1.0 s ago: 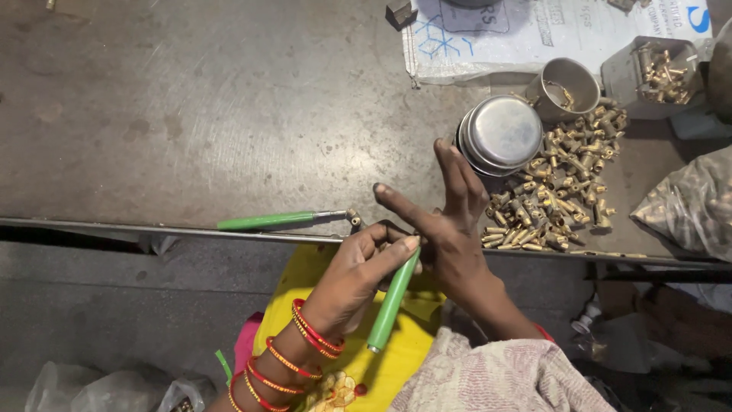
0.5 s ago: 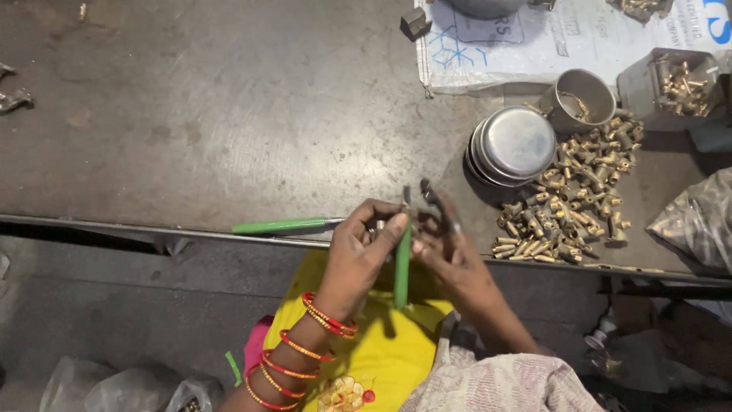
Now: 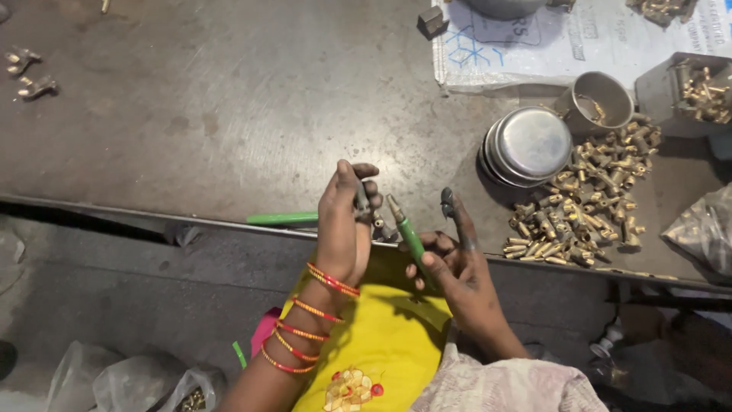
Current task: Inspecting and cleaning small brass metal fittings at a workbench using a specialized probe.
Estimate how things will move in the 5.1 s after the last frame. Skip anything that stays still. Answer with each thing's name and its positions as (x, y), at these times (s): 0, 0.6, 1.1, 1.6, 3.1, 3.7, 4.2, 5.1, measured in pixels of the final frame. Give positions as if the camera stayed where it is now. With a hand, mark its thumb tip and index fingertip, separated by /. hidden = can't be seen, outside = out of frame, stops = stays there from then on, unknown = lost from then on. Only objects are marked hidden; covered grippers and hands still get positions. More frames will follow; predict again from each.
green-handled probe: (412, 240) (419, 237) (420, 237) (420, 232) (424, 231) (418, 227) (426, 146) (442, 212)
small brass valve fitting: (361, 200) (398, 207) (399, 208) (397, 204) (388, 201) (389, 205) (398, 138) (373, 32)
left hand: (349, 168)/(372, 175) (390, 188)/(396, 177) (392, 194)/(399, 187) (395, 202)/(401, 179) (384, 196)/(388, 171) (380, 195)/(392, 178) (349, 185)/(340, 166) (349, 186)/(346, 173)
right hand: (426, 256)/(456, 197) (427, 245)/(458, 186) (428, 245)/(447, 191) (431, 239)/(444, 188) (426, 243)/(456, 185) (425, 234)/(441, 177) (428, 147)/(429, 98) (443, 222)/(444, 170)

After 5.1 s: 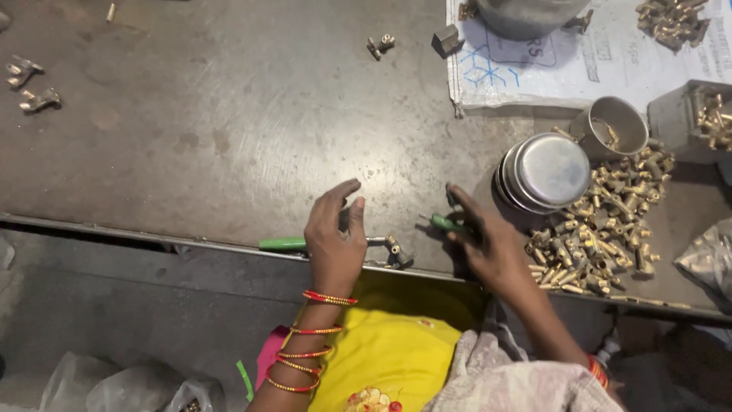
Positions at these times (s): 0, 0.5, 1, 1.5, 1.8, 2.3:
green-handled probe: (451, 225) (443, 242) (440, 266) stops
left hand: (359, 199)/(355, 185) (383, 215)/(377, 203) (383, 210)/(376, 200) (381, 208)/(380, 203) stops
right hand: (451, 235)/(454, 183) (453, 253)/(452, 205) (451, 245)/(456, 197) (454, 242)/(460, 191) stops

